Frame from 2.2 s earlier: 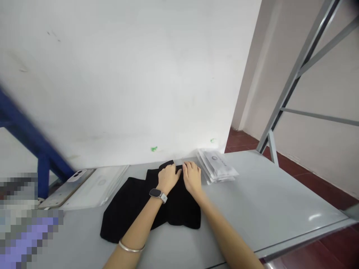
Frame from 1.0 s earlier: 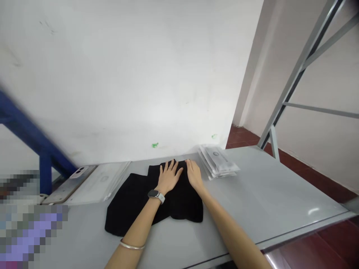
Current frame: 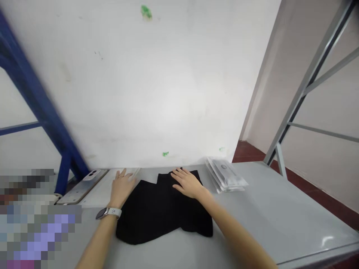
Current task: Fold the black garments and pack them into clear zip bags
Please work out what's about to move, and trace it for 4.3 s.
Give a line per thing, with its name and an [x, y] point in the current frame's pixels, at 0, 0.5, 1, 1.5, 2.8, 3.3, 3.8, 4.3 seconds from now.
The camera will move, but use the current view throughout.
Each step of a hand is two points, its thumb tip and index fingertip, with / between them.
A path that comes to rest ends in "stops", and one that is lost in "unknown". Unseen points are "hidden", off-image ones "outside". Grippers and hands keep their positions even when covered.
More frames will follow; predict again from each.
black garment: [179, 182] [179, 186] [179, 185] [179, 184] [176, 188] [178, 191] [182, 189] [179, 191]
clear zip bag with logo: [111, 187] [113, 188] [114, 187] [150, 191] [153, 189] [157, 190] [161, 188] [161, 189]
right hand: [174, 186]/[171, 174] [173, 206]/[172, 177] [172, 201]/[173, 177] [173, 193]/[174, 175] [170, 199]/[164, 188] [169, 199]/[165, 191] [174, 203]/[171, 182] [170, 201]/[167, 192]

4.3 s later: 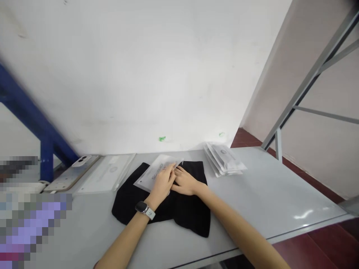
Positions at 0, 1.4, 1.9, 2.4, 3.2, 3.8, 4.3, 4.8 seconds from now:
black garment: [177, 176] [173, 170] [170, 172] [169, 175] [175, 180] [173, 183] stops
clear zip bag with logo: [158, 174] [166, 170] [167, 172] [166, 175] [171, 181] stops
left hand: [173, 171]/[178, 166] [177, 177]/[183, 169] [162, 191]/[163, 193] [166, 198]/[165, 208] [179, 177]/[185, 171] [184, 174]/[186, 165] [179, 170]/[181, 162] [161, 172]/[158, 177]
right hand: [168, 186]/[165, 177] [166, 180]/[161, 170] [176, 190]/[174, 186] [179, 183]/[181, 189] [203, 169]/[196, 164] [196, 172]/[189, 166] [187, 166]/[187, 165] [183, 166]/[186, 165]

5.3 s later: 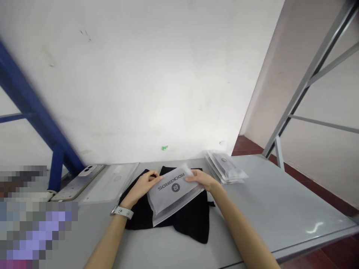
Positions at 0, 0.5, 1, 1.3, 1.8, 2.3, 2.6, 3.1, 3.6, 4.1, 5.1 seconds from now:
black garment: [174, 192] [174, 175] [173, 175] [175, 174] [224, 150] hidden hidden hidden hidden hidden hidden
clear zip bag with logo: [174, 193] [174, 175] [173, 174] [175, 174] [224, 150] [226, 159] [225, 160] [226, 161] [224, 160] [225, 164] [225, 164]
left hand: [162, 176]/[158, 180] [165, 176]/[164, 173] [165, 179]/[154, 170] [167, 179]/[156, 165] [162, 169]/[156, 162] [163, 171]/[161, 167] [162, 170]/[162, 167] [162, 170]/[162, 169] [163, 172]/[163, 170] [164, 171]/[166, 169] [125, 222]/[134, 215]
right hand: [185, 180]/[182, 177] [184, 176]/[182, 174] [183, 179]/[183, 174] [186, 172]/[185, 169] [228, 159]/[232, 157] [224, 166]/[224, 169] [249, 176]/[244, 178] [228, 158]/[231, 155] [223, 155]/[220, 149] [215, 163]/[214, 156] [214, 227]/[203, 227]

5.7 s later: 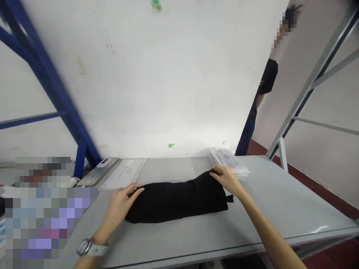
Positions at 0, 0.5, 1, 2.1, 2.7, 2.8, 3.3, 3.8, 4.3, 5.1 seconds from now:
black garment: [179, 200] [178, 198] [173, 194] [176, 176] [176, 172] [176, 173] [176, 181] [180, 185] [179, 186] [177, 181]
left hand: [144, 189]/[142, 190] [158, 198]/[165, 197] [173, 211]/[180, 204] [173, 188]/[177, 185] [168, 183]/[167, 179] [168, 185]/[169, 181] [172, 199]/[176, 179] [171, 203]/[181, 191] [169, 188]/[175, 187] [168, 180]/[165, 171]
right hand: [211, 172]/[209, 172] [181, 208]/[179, 195] [179, 180]/[173, 176] unknown

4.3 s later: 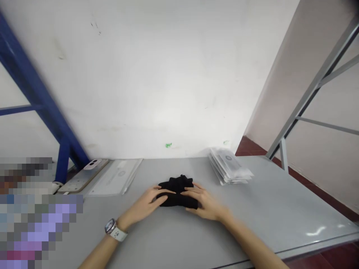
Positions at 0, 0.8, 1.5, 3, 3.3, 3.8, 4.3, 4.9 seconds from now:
black garment: [178, 193] [175, 187] [179, 192] [181, 189] [180, 186] [177, 196] [178, 184] [177, 182]
clear zip bag with logo: [116, 176] [116, 176] [116, 176] [144, 185] [149, 187] [151, 187] [150, 186] [159, 178]
left hand: [167, 196]/[173, 193] [166, 185]/[163, 175] [147, 175]/[145, 170] [160, 190]/[160, 194] [166, 190]/[169, 192] [166, 185]/[167, 189] [168, 183]/[173, 185] [169, 183]/[173, 175]
right hand: [186, 212]/[180, 196] [182, 177]/[190, 182] [186, 179]/[184, 178] [168, 215]/[171, 181] [167, 205]/[173, 178] [173, 223]/[165, 192] [173, 204]/[168, 181] [164, 192]/[166, 175]

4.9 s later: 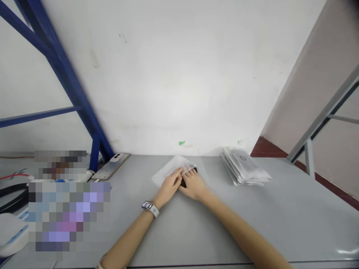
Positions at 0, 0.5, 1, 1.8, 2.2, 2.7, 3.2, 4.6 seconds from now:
black garment: [189, 178] [188, 177] [186, 174] [179, 167] [181, 170] [181, 171] [186, 176] [192, 191]
clear zip bag with logo: [174, 172] [177, 170] [174, 168] [175, 167] [179, 169] [180, 169] [184, 176] [192, 193]
left hand: [182, 178]/[186, 170] [177, 182]/[181, 183] [176, 176]/[179, 172] [177, 176]/[181, 175] [176, 191]/[176, 188] [173, 186]/[171, 193] [171, 195]/[171, 200] [181, 177]/[179, 168]
right hand: [178, 185]/[179, 170] [182, 184]/[179, 173] [177, 180]/[175, 169] [171, 176]/[168, 171] [196, 190]/[192, 178] [177, 188]/[177, 193] unknown

